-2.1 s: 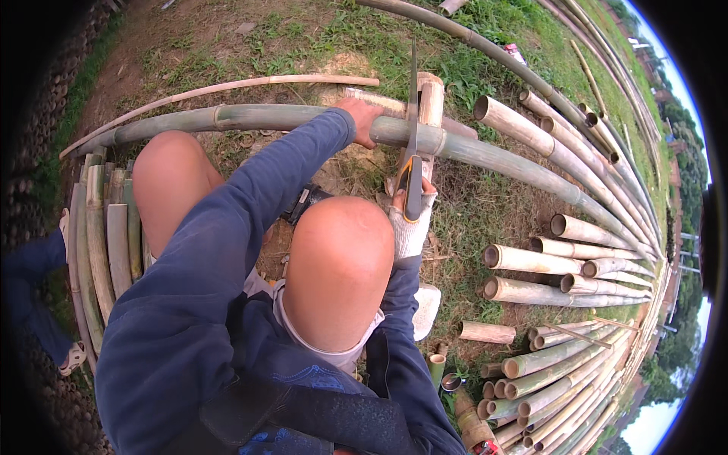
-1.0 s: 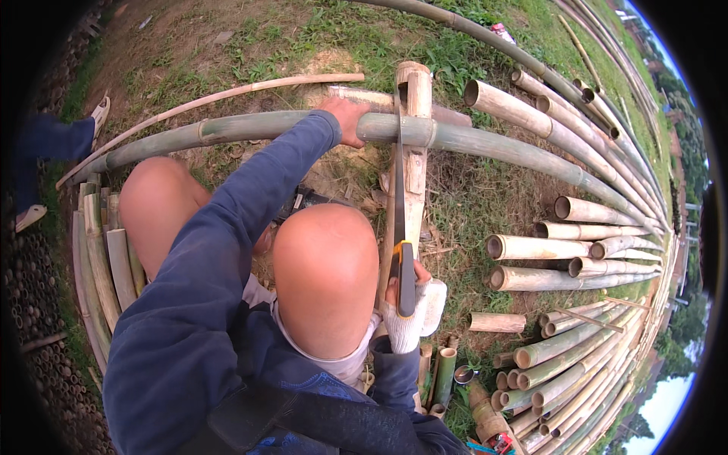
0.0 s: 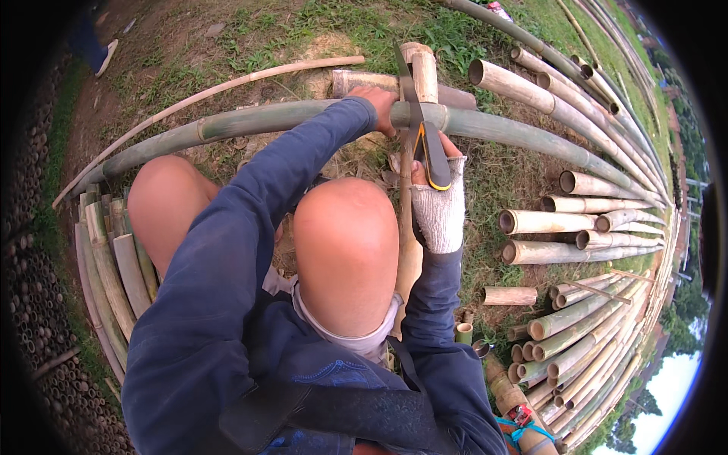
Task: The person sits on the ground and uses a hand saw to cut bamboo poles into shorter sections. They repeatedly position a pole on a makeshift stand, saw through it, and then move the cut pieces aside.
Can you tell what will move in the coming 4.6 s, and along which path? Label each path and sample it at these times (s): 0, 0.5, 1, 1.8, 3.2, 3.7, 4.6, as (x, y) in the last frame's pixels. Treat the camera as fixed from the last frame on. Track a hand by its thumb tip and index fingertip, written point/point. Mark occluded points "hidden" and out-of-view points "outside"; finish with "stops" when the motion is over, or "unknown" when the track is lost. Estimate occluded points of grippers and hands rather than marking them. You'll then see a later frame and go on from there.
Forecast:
hand saw with yellow and black handle: (417, 123) (425, 227) (419, 243) (417, 236) (413, 126) (414, 163) (412, 205)
left hand: (389, 135)/(392, 102) (385, 129)/(386, 98) (380, 129)/(385, 98) stops
right hand: (416, 175)/(434, 148) (421, 308)/(443, 279) (411, 317)/(436, 295) (408, 316)/(432, 294) (409, 184)/(422, 164) (413, 224)/(427, 206) (405, 265)/(422, 244)

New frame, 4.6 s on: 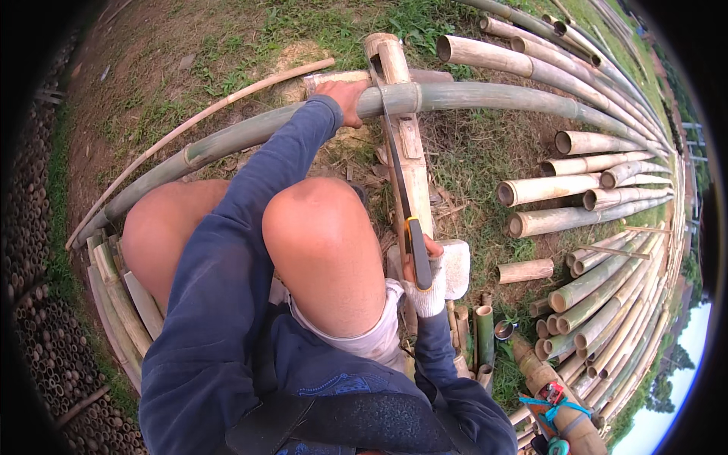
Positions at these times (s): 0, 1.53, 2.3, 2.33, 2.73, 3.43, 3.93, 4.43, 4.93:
hand saw with yellow and black handle: (403, 193) (395, 140) (397, 148) (399, 166) (394, 131) (398, 123) (371, 172) (381, 147) (381, 147)
long green bamboo pole: (417, 98) (417, 96) (415, 96) (415, 96) (413, 94) (414, 97) (522, 98) stops
short green-grey bamboo section: hidden hidden hidden hidden hidden hidden (195, 163) (118, 216) (273, 113)
left hand: (356, 122)/(364, 87) (357, 123)/(363, 88) (357, 123)/(362, 88) (357, 123)/(363, 88) (355, 122)/(361, 88) (354, 139)/(358, 104) (344, 137)/(357, 102) (344, 147)/(355, 98) (139, 110)/(125, 95)
right hand: (407, 255)/(420, 231) (399, 200)/(410, 177) (396, 202)/(406, 179) (400, 223)/(412, 200) (393, 186)/(403, 163) (395, 170)/(407, 149) (354, 239)/(367, 208) (354, 116)/(365, 108) (373, 71)/(395, 63)

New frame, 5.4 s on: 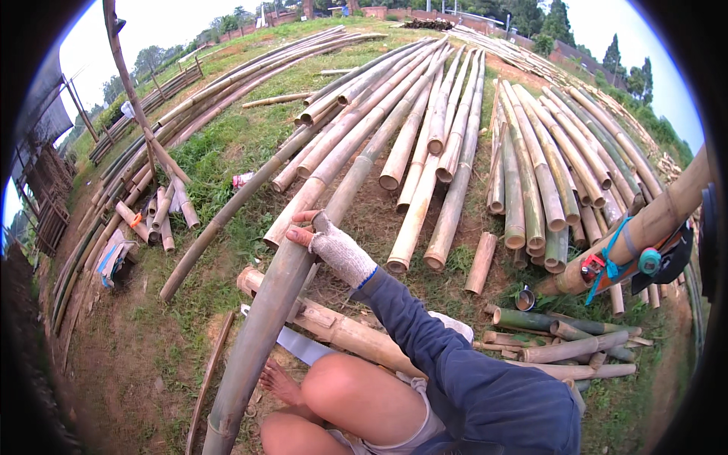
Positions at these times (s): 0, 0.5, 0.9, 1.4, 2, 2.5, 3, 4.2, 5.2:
long green bamboo pole: (370, 157) (370, 157) (370, 157) (370, 157) (370, 157) (370, 157) (370, 157) (333, 192) (302, 267)
short green-grey bamboo section: (253, 347) (255, 347) (234, 355) (220, 418) outside outside outside hidden hidden
left hand: (265, 362)/(273, 362) (271, 354)/(280, 353) (264, 353)/(274, 351) (237, 428)/(247, 418) unknown
right hand: (287, 232)/(296, 220) (324, 195)/(326, 201) (304, 183)/(307, 188) (200, 257)/(210, 259) (155, 423)/(159, 408) outside outside (364, 325)/(371, 316) (364, 323)/(372, 318)

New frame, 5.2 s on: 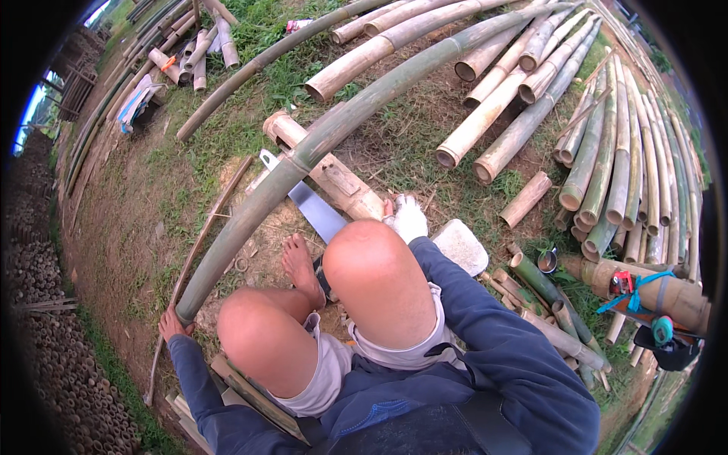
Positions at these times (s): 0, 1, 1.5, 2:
long green bamboo pole: (341, 123) (369, 109) (335, 149) (321, 163)
left hand: (195, 326)/(169, 299) (268, 237)/(250, 212) (262, 263)/(240, 229) (294, 221)/(282, 189)
right hand: (388, 204)/(398, 201) (392, 203)/(402, 200) (386, 225)/(394, 217) (387, 285)/(388, 274)

